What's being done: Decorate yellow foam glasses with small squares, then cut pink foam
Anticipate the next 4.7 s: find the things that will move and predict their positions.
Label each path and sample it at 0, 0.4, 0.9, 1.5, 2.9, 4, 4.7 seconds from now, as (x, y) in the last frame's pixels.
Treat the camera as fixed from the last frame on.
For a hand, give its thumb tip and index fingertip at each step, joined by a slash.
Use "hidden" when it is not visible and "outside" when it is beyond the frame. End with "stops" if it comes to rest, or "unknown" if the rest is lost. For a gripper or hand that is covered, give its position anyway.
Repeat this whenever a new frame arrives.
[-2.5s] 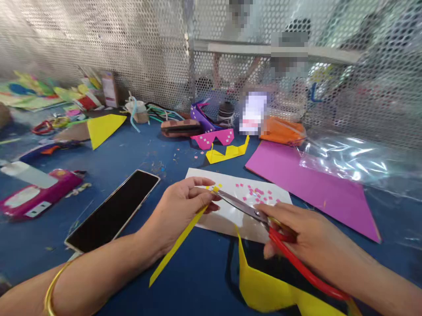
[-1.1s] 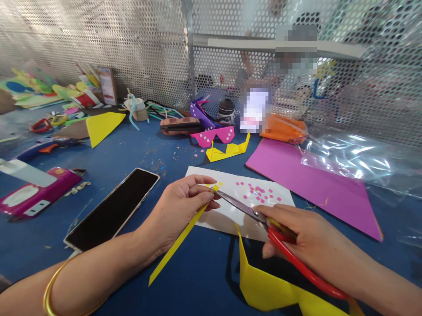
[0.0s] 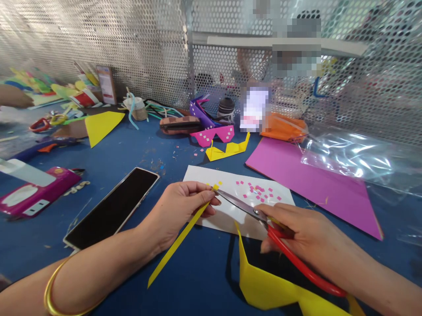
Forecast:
left hand: (218, 192)/(217, 196) (218, 192)/(217, 200) (218, 193)/(217, 202) (217, 192)/(216, 192) (217, 193)/(218, 183) (219, 192)/(218, 197) (220, 193)/(219, 198)
right hand: (267, 234)/(255, 226) (268, 234)/(257, 231) (268, 234)/(259, 233) (263, 234)/(255, 209) (270, 235)/(254, 226) (267, 235)/(252, 222) (268, 235)/(257, 232)

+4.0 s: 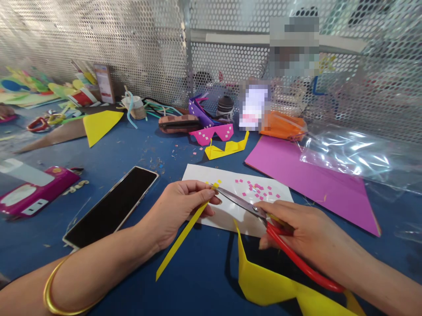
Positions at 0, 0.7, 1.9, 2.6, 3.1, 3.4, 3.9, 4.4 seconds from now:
left hand: (218, 190)/(217, 195) (219, 191)/(218, 196) (214, 186)/(211, 186) (218, 188)/(219, 193) (217, 189)/(219, 195) (218, 190)/(220, 197) (219, 193)/(220, 200) (219, 193)/(219, 203)
right hand: (265, 232)/(251, 219) (267, 232)/(255, 229) (269, 233)/(251, 211) (259, 234)/(252, 218) (258, 239)/(251, 210) (268, 234)/(253, 224) (264, 236)/(259, 232) (265, 234)/(258, 231)

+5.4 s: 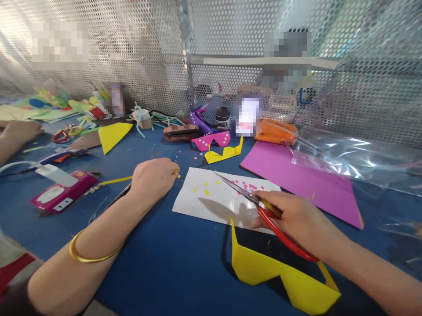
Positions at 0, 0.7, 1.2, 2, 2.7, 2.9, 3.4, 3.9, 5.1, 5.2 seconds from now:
red-handled scissors: (259, 204) (256, 204) (256, 203) (255, 204) (256, 203) (256, 201) (258, 201) (257, 206) (255, 214) (255, 215)
thin yellow foam strip: (127, 178) (135, 174) (131, 186) (125, 188) (171, 171) (184, 178) (160, 218) (192, 214) (189, 218) (189, 219)
left hand: (181, 174)/(185, 179) (175, 175)/(176, 181) (178, 174)/(178, 176) (178, 177)/(177, 182) (178, 177)/(177, 181) (196, 184)/(193, 184) (203, 180)/(203, 193) (212, 187)/(214, 190) (212, 189)/(215, 194) (212, 189)/(215, 195)
right hand: (253, 215)/(249, 200) (250, 218)/(248, 203) (252, 216)/(249, 199) (252, 216)/(249, 201) (253, 215)/(249, 200) (253, 214)/(250, 197) (251, 215)/(249, 200) (251, 223)/(247, 200) (254, 227)/(242, 212) (253, 226)/(241, 212)

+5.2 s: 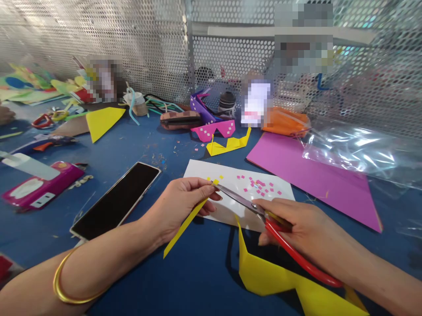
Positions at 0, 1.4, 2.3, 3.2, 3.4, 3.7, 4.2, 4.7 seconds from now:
left hand: (216, 185)/(219, 193) (217, 188)/(218, 196) (218, 187)/(218, 196) (215, 184)/(215, 184) (214, 187)/(215, 187) stops
right hand: (261, 228)/(247, 211) (264, 230)/(249, 215) (261, 234)/(249, 213) (264, 231)/(254, 202) (267, 228)/(251, 203) (263, 228)/(251, 205) (261, 230)/(252, 204) (261, 233)/(254, 203)

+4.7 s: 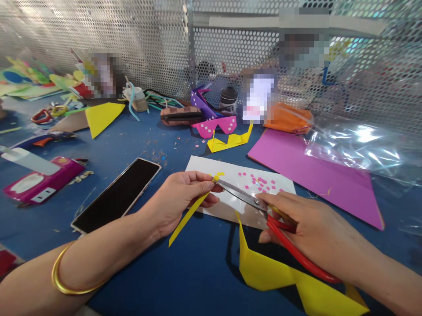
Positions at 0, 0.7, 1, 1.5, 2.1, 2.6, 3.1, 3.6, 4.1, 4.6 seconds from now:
left hand: (215, 184)/(215, 184) (217, 185)/(217, 188) (216, 185)/(216, 187) (215, 177)/(215, 171) (215, 180)/(217, 176) (217, 178)/(219, 185) (216, 179)/(220, 186) (217, 181)/(220, 188) stops
right hand: (261, 229)/(255, 199) (265, 222)/(254, 214) (264, 222)/(255, 203) (262, 229)/(255, 201) (267, 223)/(252, 206) (264, 223)/(253, 201) (264, 226)/(250, 208) (261, 227)/(260, 226) (262, 226)/(251, 215) (263, 223)/(253, 203)

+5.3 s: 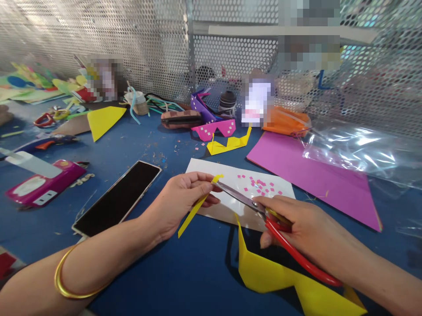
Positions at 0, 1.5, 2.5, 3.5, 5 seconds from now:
left hand: (217, 183)/(219, 182) (217, 184)/(217, 192) (216, 180)/(216, 180) stops
right hand: (269, 229)/(249, 208) (261, 228)/(253, 220) (261, 229)/(253, 201) (265, 227)/(249, 214) (264, 232)/(253, 205)

